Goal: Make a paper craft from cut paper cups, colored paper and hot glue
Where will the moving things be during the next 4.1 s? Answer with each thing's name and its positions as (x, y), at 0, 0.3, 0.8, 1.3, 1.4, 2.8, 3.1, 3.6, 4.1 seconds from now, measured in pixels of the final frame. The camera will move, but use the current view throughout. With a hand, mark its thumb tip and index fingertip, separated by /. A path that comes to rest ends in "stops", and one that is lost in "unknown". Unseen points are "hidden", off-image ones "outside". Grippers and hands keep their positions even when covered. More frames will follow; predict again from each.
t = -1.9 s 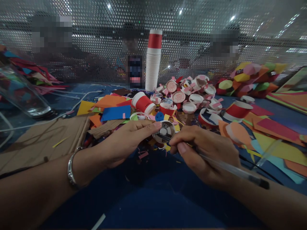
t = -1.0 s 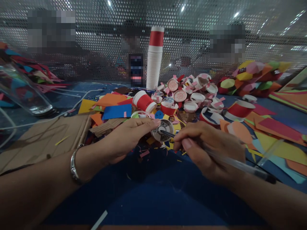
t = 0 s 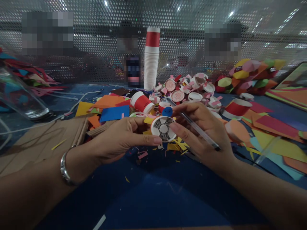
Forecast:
round paper cup base with pen drawing: (164, 129) (161, 125) (163, 130) (164, 133) (164, 133) (164, 135) (166, 138) (165, 137) (165, 134)
clear pen with black cap: (194, 125) (220, 123) (226, 144) (223, 144) (222, 144) (225, 146) (227, 146) (227, 145) (224, 145)
left hand: (166, 142)/(167, 131) (162, 129)/(161, 127) (162, 127)/(168, 127) (163, 130)/(170, 131) (163, 130)/(170, 132) (163, 130)/(165, 139) (165, 133)/(163, 143) (164, 132)/(163, 141) (164, 130)/(168, 135)
right hand: (171, 125)/(175, 111) (195, 112)/(187, 106) (187, 132)/(184, 133) (184, 134)/(180, 132) (184, 134)/(180, 133) (186, 135)/(181, 135) (187, 132)/(182, 133) (187, 133)/(182, 134) (187, 134)/(182, 136)

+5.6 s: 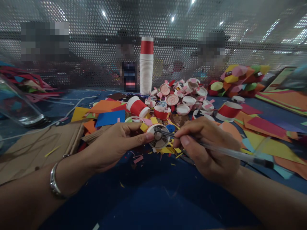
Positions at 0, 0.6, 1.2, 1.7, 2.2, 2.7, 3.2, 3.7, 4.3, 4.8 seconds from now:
clear pen with black cap: (216, 148) (216, 149) (216, 148) (217, 150) (216, 149) (214, 147) (215, 154) (213, 159) stops
right hand: (181, 137)/(176, 139) (181, 137)/(176, 139) (182, 135)/(177, 136) (182, 136)/(177, 136) (183, 137)/(177, 138) (181, 136)/(176, 136) (181, 141)/(175, 144) (178, 144)/(171, 150) stops

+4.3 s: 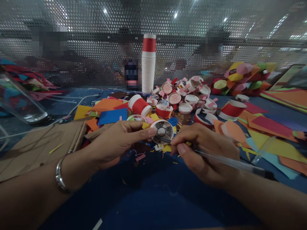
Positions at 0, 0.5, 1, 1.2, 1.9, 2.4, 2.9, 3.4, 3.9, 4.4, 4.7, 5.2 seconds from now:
round paper cup base with pen drawing: (162, 132) (162, 132) (161, 131) (161, 132) (161, 130) (158, 127) (158, 126) (158, 127) (158, 129) (159, 130) (156, 126) (157, 127)
clear pen with black cap: (218, 159) (217, 159) (217, 156) (217, 155) (219, 157) (226, 152) (220, 140) (218, 143) (220, 141) (231, 138) (226, 130) (216, 138)
left hand: (161, 129)/(165, 133) (162, 130)/(165, 132) (161, 130)/(162, 135) (160, 130)/(160, 136) (161, 130)/(160, 134) (158, 129)/(159, 130) (157, 126)/(155, 131) (157, 126)/(156, 131) (157, 126)/(155, 132) (157, 128)/(155, 133) (154, 126)/(152, 128) (158, 130)/(149, 131)
right hand: (180, 144)/(174, 150) (180, 144)/(173, 149) (182, 142)/(175, 147) (182, 142)/(175, 145) (183, 143)/(175, 148) (188, 138)/(182, 140) (186, 131)/(182, 133) (186, 132)/(181, 134) (187, 131)/(182, 133) (195, 125)/(191, 126) (195, 117)/(188, 120) (185, 126)/(180, 129)

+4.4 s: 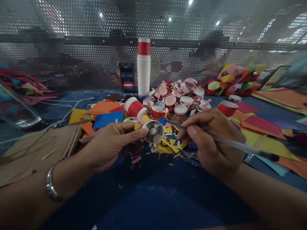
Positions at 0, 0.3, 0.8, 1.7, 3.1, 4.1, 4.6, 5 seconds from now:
round paper cup base with pen drawing: (153, 132) (151, 129) (151, 130) (152, 126) (159, 132) (150, 118) (153, 118) (153, 120)
clear pen with black cap: (221, 139) (216, 132) (208, 139) (202, 125) (191, 130) (187, 129) (192, 126) (191, 129)
left hand: (151, 130)/(150, 136) (149, 129)/(147, 131) (152, 133)/(144, 134) (151, 130)/(145, 129) (161, 125)/(157, 130) (142, 117)/(145, 116) (146, 120)/(145, 118) (148, 125)/(146, 120)
right hand: (188, 127)/(183, 128) (187, 120)/(180, 123) (178, 129)/(173, 132) (182, 115)/(174, 117) (165, 126)/(168, 121) (165, 122)/(165, 121) (166, 122)/(170, 118) (164, 125)/(169, 122)

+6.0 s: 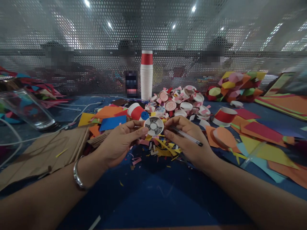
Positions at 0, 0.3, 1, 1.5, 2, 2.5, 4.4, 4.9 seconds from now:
round paper cup base with pen drawing: (154, 127) (152, 126) (151, 130) (154, 133) (201, 126) (269, 116) stops
clear pen with black cap: (184, 134) (185, 134) (196, 127) (186, 128) (202, 117) (216, 107) (180, 132) (173, 150)
red and white paper cup: (137, 112) (137, 112) (137, 112) (137, 112) (137, 112) (137, 112) hidden (134, 104)
left hand: (150, 129)/(146, 124) (151, 131)/(146, 124) (148, 127)/(148, 123) (152, 128)/(153, 125) (148, 124)/(149, 125) (150, 131)/(152, 132) unknown
right hand: (163, 132)/(167, 128) (163, 132)/(167, 128) (177, 117)/(168, 121) (167, 129)/(167, 134) (243, 89)/(247, 93) (194, 101)/(191, 106) (177, 123)/(169, 121) (171, 139)/(158, 139)

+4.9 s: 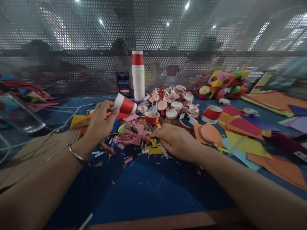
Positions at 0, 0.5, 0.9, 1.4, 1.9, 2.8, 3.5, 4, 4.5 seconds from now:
clear pen with black cap: (162, 148) (166, 148) (172, 160) (179, 175) (174, 173) stops
red and white paper cup: (125, 106) (124, 122) (129, 127) (133, 124) (133, 122) (133, 122) (133, 120) (132, 117) (137, 120)
dark thread snips: (190, 166) (190, 166) (190, 166) (190, 166) (190, 166) (168, 144) (161, 141) (161, 137) (144, 155)
left hand: (120, 108)/(118, 110) (130, 116)/(118, 113) (135, 124)/(126, 114) (136, 123)/(137, 124) (137, 123)/(137, 126) (137, 123)/(143, 128) (137, 121)/(147, 122) (136, 117)/(140, 124) (140, 120)/(141, 123)
right hand: (161, 138)/(150, 139) (166, 135)/(154, 137) (179, 131)/(174, 135) (167, 164)/(160, 168) (170, 147)/(173, 152) (171, 140)/(178, 143) (158, 132)/(159, 134) (157, 135)/(162, 140) (141, 162)/(143, 163)

